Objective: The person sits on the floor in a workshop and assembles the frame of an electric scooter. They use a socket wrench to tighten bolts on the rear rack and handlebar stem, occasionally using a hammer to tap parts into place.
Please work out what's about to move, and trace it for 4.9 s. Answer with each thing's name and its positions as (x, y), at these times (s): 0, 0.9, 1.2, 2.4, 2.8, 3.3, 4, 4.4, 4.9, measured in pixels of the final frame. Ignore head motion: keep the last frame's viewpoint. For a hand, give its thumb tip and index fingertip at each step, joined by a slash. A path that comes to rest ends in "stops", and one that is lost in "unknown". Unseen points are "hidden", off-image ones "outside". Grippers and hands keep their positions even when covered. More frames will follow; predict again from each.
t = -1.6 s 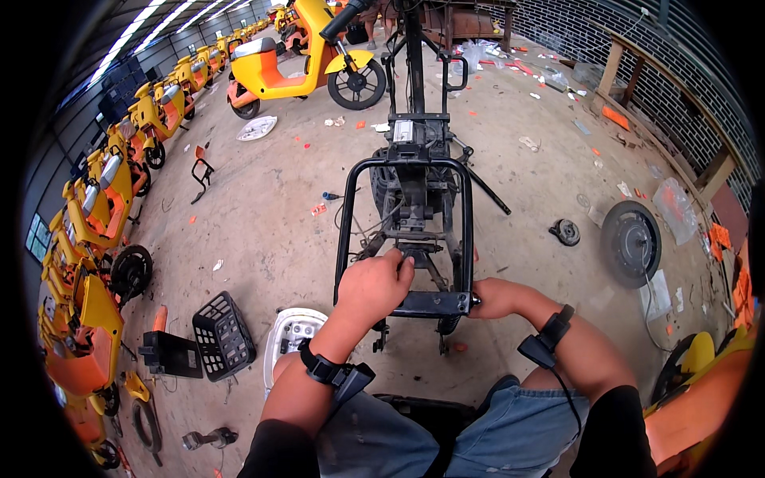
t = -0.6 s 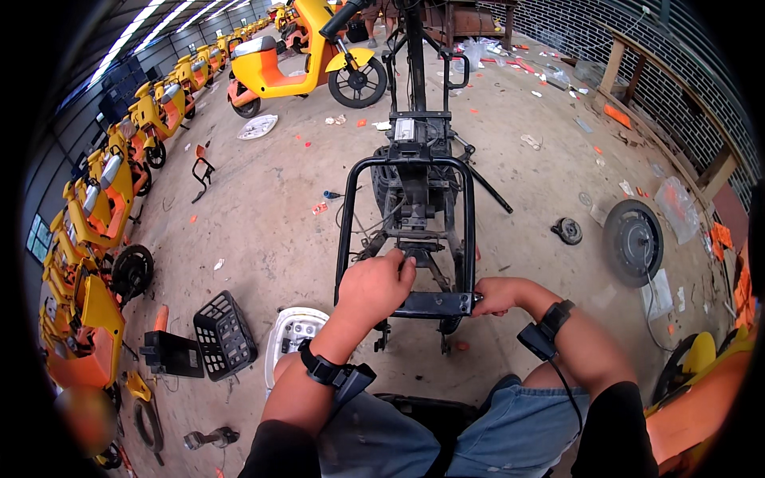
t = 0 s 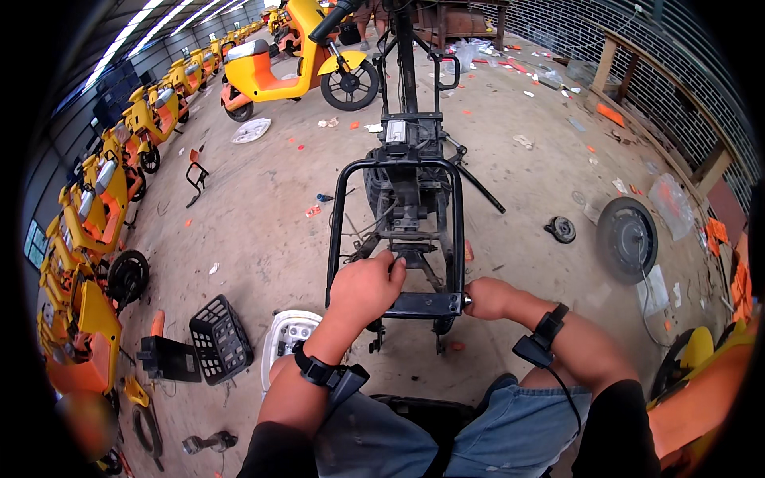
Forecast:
small chrome socket wrench: (467, 300) (466, 299) (467, 298) (465, 298) (467, 295) (471, 291) (484, 301) (471, 320) (456, 336)
left hand: (402, 262)/(386, 272) (399, 258)/(382, 267) (400, 259)/(381, 271) (397, 255)/(383, 266) (401, 248)/(389, 254) (398, 255)/(386, 262) (394, 254)/(374, 266) (391, 253)/(373, 264) (384, 252)/(367, 261)
right hand: (470, 307)/(470, 304) (465, 312)/(464, 305) (465, 315)/(464, 313) (469, 304)/(469, 301) (476, 294)/(476, 289) (474, 301)/(469, 293) (489, 319)/(496, 309) (485, 328)/(481, 323) (466, 343)/(465, 339)

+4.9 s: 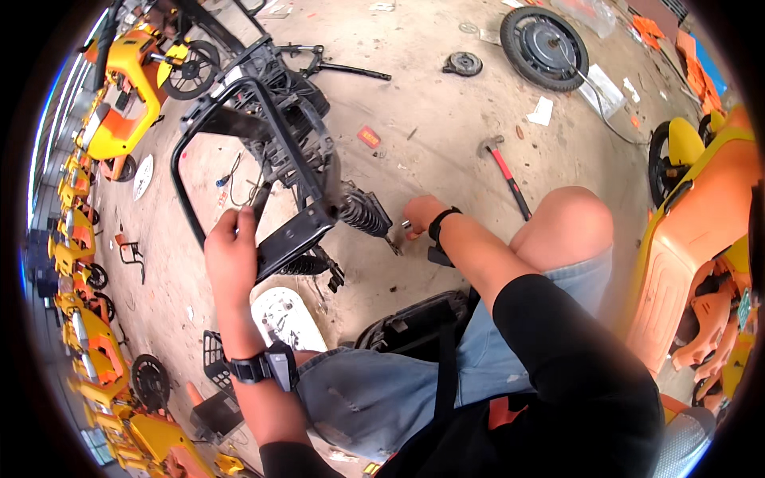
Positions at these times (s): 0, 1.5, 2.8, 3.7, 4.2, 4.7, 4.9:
right hand: (420, 228)/(418, 224) (409, 236)/(410, 231) (409, 230)/(407, 225) (405, 235)/(412, 232) (406, 236)/(415, 232) (412, 233)/(416, 232) (411, 231)/(408, 231)

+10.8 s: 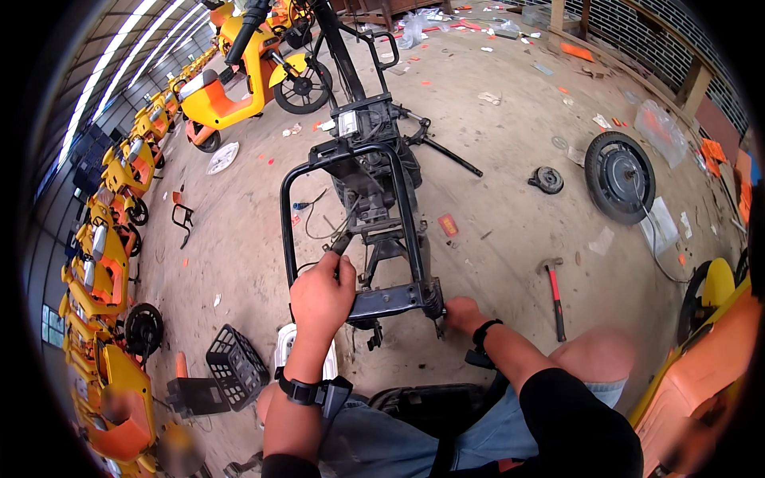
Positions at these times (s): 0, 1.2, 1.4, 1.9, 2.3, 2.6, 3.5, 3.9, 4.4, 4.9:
left hand: (344, 258)/(335, 273) (344, 256)/(338, 269) (344, 258)/(338, 269) (351, 257)/(344, 269) (355, 260)/(349, 267) (360, 259)/(353, 267) (356, 255)/(352, 264) (358, 257)/(354, 267) (354, 257)/(348, 270) (350, 259)/(344, 273)

